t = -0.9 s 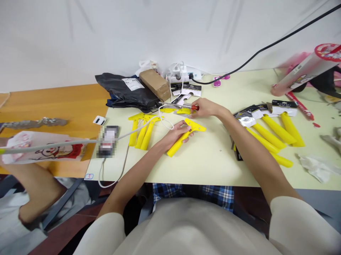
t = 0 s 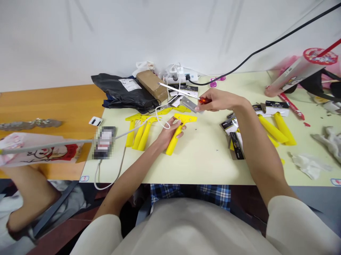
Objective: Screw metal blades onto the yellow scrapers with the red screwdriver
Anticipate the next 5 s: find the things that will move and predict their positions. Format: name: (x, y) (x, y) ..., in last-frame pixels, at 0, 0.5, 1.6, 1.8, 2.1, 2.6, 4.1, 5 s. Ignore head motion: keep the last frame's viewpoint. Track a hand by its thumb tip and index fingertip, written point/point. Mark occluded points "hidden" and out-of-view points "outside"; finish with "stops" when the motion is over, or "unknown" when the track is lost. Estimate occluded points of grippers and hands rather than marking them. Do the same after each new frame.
red-handled screwdriver: (191, 96) (188, 102) (185, 109) (183, 108) (184, 110) (183, 115) (182, 113) (179, 114)
yellow scraper: (178, 132) (177, 131) (181, 136) (181, 135) (182, 136) (182, 138) (178, 133) (178, 135)
metal blade: (189, 104) (190, 109) (194, 120) (194, 121) (195, 122) (197, 125) (201, 126) (200, 126)
left hand: (184, 122)/(181, 120) (182, 121)/(177, 117) (188, 128)/(188, 121) (188, 127)/(187, 122) (188, 129)/(189, 123) (189, 130)/(190, 126) (182, 124)/(180, 122) (182, 124)/(181, 122)
right hand: (194, 112)/(208, 108) (192, 117)/(205, 112) (191, 121)/(206, 114) (191, 120)/(203, 113) (194, 121)/(204, 116) (194, 123)/(204, 119) (194, 123)/(206, 120) (191, 124)/(203, 121)

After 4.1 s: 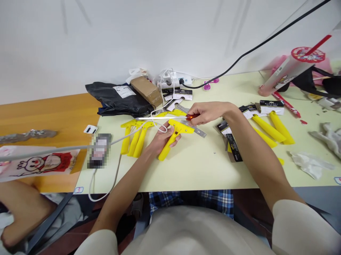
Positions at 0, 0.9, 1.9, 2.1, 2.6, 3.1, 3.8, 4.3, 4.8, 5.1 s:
red-handled screwdriver: (175, 118) (172, 119) (168, 105) (167, 107) (166, 105) (164, 106) (165, 111) stops
metal blade: (195, 130) (194, 130) (185, 122) (184, 121) (182, 119) (177, 118) (182, 125) stops
left hand: (176, 128)/(174, 127) (176, 129)/(175, 126) (171, 124)/(169, 122) (171, 124)/(168, 122) (169, 123)/(167, 122) (169, 124)/(167, 122) (177, 130)/(174, 128) (174, 127)/(174, 125) (175, 130)/(171, 126) (174, 130)/(171, 127)
right hand: (188, 127)/(199, 123) (185, 128)/(196, 124) (179, 119)/(192, 116) (178, 118)/(191, 115) (177, 117)/(191, 115) (174, 116)/(186, 116) (176, 122)/(187, 120) (177, 121)/(189, 119) (176, 126)/(189, 124) (177, 128)/(189, 125)

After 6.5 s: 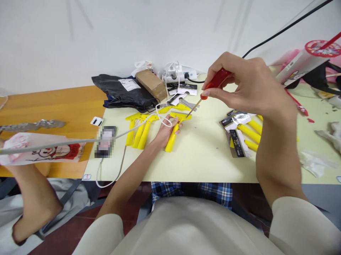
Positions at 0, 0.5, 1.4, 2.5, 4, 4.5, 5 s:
red-handled screwdriver: (205, 95) (201, 101) (195, 103) (192, 103) (186, 106) (182, 107) (184, 108)
right hand: (205, 97)/(207, 87) (204, 103)/(201, 100) (197, 111)/(190, 94) (196, 107)/(188, 94) (187, 108)/(185, 97) (185, 110)/(176, 93) (181, 112)/(180, 97)

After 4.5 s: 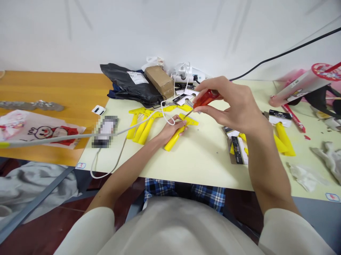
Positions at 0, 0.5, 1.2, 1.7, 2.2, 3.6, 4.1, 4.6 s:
red-handled screwdriver: (196, 106) (196, 108) (238, 147) (226, 142) (229, 147) (234, 143) stops
yellow scraper: (178, 132) (178, 132) (190, 153) (186, 149) (180, 153) (193, 80) (197, 75) (191, 80)
metal blade: hidden hidden (201, 133) (210, 147) hidden (191, 43) (194, 44) hidden
left hand: (188, 122)/(183, 121) (188, 123)/(182, 121) (200, 147)/(190, 135) (197, 156)/(203, 149) (196, 147)/(194, 135) (186, 58)/(188, 46) (193, 45)/(188, 31) (186, 60)/(178, 52)
right hand: (198, 110)/(192, 92) (193, 111)/(194, 96) (239, 165)/(233, 155) (229, 160)/(221, 146) (223, 152)/(220, 143) (211, 112)/(204, 114) (216, 105)/(206, 109) unknown

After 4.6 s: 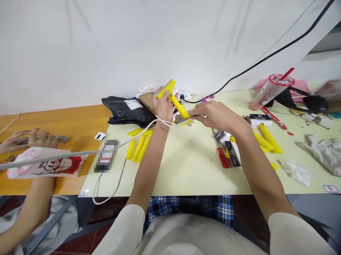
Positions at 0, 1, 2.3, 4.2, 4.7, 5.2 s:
yellow scraper: (175, 101) (184, 123) (199, 111) (237, 146) stops
black and white packaging card: (187, 118) (190, 111) (203, 96) (226, 129) stops
yellow scraper: hidden hidden hidden (147, 141) (154, 145) (175, 145)
left hand: (168, 89)/(161, 83) (187, 103)/(186, 96) (199, 101)/(198, 95) (160, 147)/(158, 138) (155, 153)/(155, 141) (179, 134)/(178, 135)

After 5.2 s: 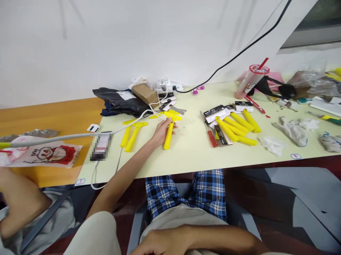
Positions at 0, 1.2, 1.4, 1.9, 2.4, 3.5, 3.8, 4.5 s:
red-handled screwdriver: (209, 130) (181, 105) (178, 106) (178, 107) (182, 106) (191, 102) (180, 108) (181, 107)
yellow scraper: (170, 130) (165, 136) stops
metal blade: hidden hidden hidden hidden (173, 119) (180, 116) stops
right hand: outside (181, 114)/(187, 116) (179, 114)/(182, 113) (184, 112)/(182, 113) (177, 117)/(184, 120) (184, 113)/(190, 115) (173, 121)/(182, 122) (172, 123)/(183, 122)

